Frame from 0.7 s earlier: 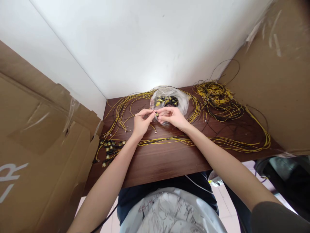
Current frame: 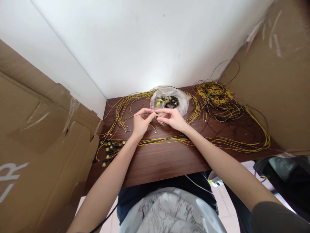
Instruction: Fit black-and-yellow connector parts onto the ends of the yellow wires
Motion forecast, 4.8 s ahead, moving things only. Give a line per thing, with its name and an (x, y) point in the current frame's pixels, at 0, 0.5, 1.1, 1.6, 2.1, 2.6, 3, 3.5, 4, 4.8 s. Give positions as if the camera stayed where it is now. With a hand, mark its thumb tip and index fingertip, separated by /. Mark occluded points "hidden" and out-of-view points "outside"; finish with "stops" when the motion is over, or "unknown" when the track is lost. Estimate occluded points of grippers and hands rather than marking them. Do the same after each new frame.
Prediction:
black connector housing: (156, 115) (157, 115) (158, 111) (159, 109) (156, 111) (156, 112) (154, 112) (154, 111) (156, 112) (156, 113)
left hand: (156, 114)/(154, 113) (156, 113)/(154, 112) (154, 112)/(145, 106) (157, 112)/(155, 110) (157, 114)/(156, 107) (157, 114)/(156, 107) (156, 114)/(156, 107) (156, 113)/(157, 108) (159, 118)/(159, 108) (160, 119)/(162, 110)
right hand: (158, 120)/(153, 113) (159, 119)/(153, 112) (159, 115)/(157, 108) (160, 112)/(158, 107) (158, 114)/(154, 109) (157, 115)/(153, 110) (156, 115)/(155, 112) (156, 115)/(155, 111) (157, 116)/(157, 112) (158, 118)/(159, 114)

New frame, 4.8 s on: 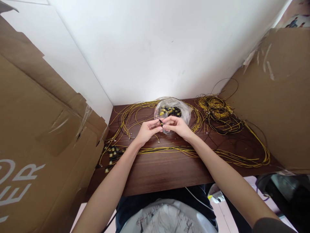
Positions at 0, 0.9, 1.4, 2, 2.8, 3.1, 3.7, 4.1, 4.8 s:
black connector housing: (161, 123) (161, 122) (160, 155) (160, 153) (159, 151) (163, 128) (163, 123) stops
left hand: (165, 129)/(166, 120) (165, 127)/(166, 121) (164, 126)/(164, 127) (161, 123)/(161, 121) (160, 123)/(160, 121) (160, 123)/(160, 120) (162, 126)/(161, 123) stops
right hand: (163, 128)/(164, 123) (163, 126)/(164, 125) (161, 124)/(161, 124) (160, 159)/(154, 153) (158, 152)/(160, 152) (162, 126)/(162, 129) (163, 125)/(163, 122) (163, 125)/(162, 124) (163, 125)/(161, 125)

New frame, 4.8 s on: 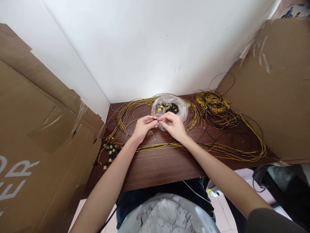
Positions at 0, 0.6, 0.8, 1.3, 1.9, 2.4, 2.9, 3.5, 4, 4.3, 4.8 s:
thin dark wire: (143, 118) (144, 120) (144, 120) (144, 119) (144, 118) (145, 119) (145, 118) (145, 118) (145, 118) (145, 117) (155, 114)
left hand: (159, 123)/(157, 119) (159, 123)/(158, 118) (159, 123)/(158, 118) (159, 122)/(158, 119) (159, 122)/(159, 120) (159, 122)/(159, 120) (159, 122)/(158, 119) (160, 125)/(158, 117) (160, 125)/(159, 117) (161, 124)/(158, 116) (165, 128)/(163, 119)

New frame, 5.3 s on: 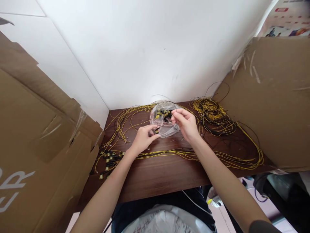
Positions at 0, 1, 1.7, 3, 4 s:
black connector housing: (157, 131) (142, 147) (118, 157) hidden hidden
small yellow connector insert: (156, 132) (141, 148) (117, 158) hidden hidden
thin dark wire: (172, 112) (222, 117) (232, 124) (207, 147) hidden
left hand: (161, 136)/(160, 128) (145, 150)/(146, 143) (120, 162)/(121, 152) (127, 166)/(127, 153) (134, 143)/(141, 141)
right hand: (174, 114)/(173, 113) (242, 100)/(238, 105) (257, 113)/(257, 114) (236, 133)/(237, 131) (148, 149)/(150, 152)

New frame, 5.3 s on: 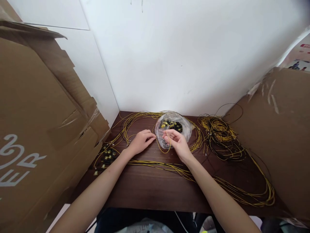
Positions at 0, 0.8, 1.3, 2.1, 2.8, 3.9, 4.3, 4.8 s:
long yellow wire: (162, 151) (164, 153) (161, 146) (166, 137) (174, 131) (159, 135) stops
left hand: (155, 138)/(157, 140) (156, 140)/(158, 141) (156, 140)/(158, 140) (155, 138)/(157, 139) (154, 138)/(157, 137) (155, 140)/(157, 141) (160, 144)/(160, 147) (161, 142)/(161, 143)
right hand: (164, 137)/(164, 133) (160, 142)/(160, 144) (160, 142)/(159, 144) (177, 134)/(174, 133) (193, 128)/(192, 127) (160, 124)/(159, 128) (161, 122)/(160, 125) (164, 126)/(163, 128)

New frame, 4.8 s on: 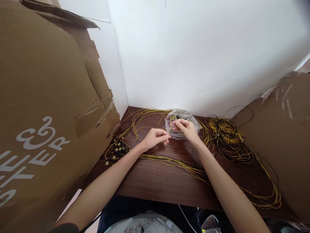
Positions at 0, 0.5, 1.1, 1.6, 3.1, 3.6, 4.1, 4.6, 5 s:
long yellow wire: (171, 129) (173, 138) (186, 129) (175, 133) (174, 136) (179, 139) (190, 138) (200, 138) (205, 137)
left hand: (171, 137)/(170, 139) (172, 139)/(172, 141) (171, 139)/(172, 139) (170, 139)/(173, 139) (172, 138)/(174, 138) (177, 142)/(180, 142) (176, 145)/(178, 146) (172, 140)/(173, 143) (167, 132)/(168, 134)
right hand: (175, 123)/(173, 125) (178, 136)/(175, 138) (208, 120)/(210, 119) (179, 131)/(177, 129) (176, 137)/(173, 136) (179, 134)/(172, 129) (193, 124)/(190, 134) (247, 130)/(233, 133) (252, 134)/(246, 133)

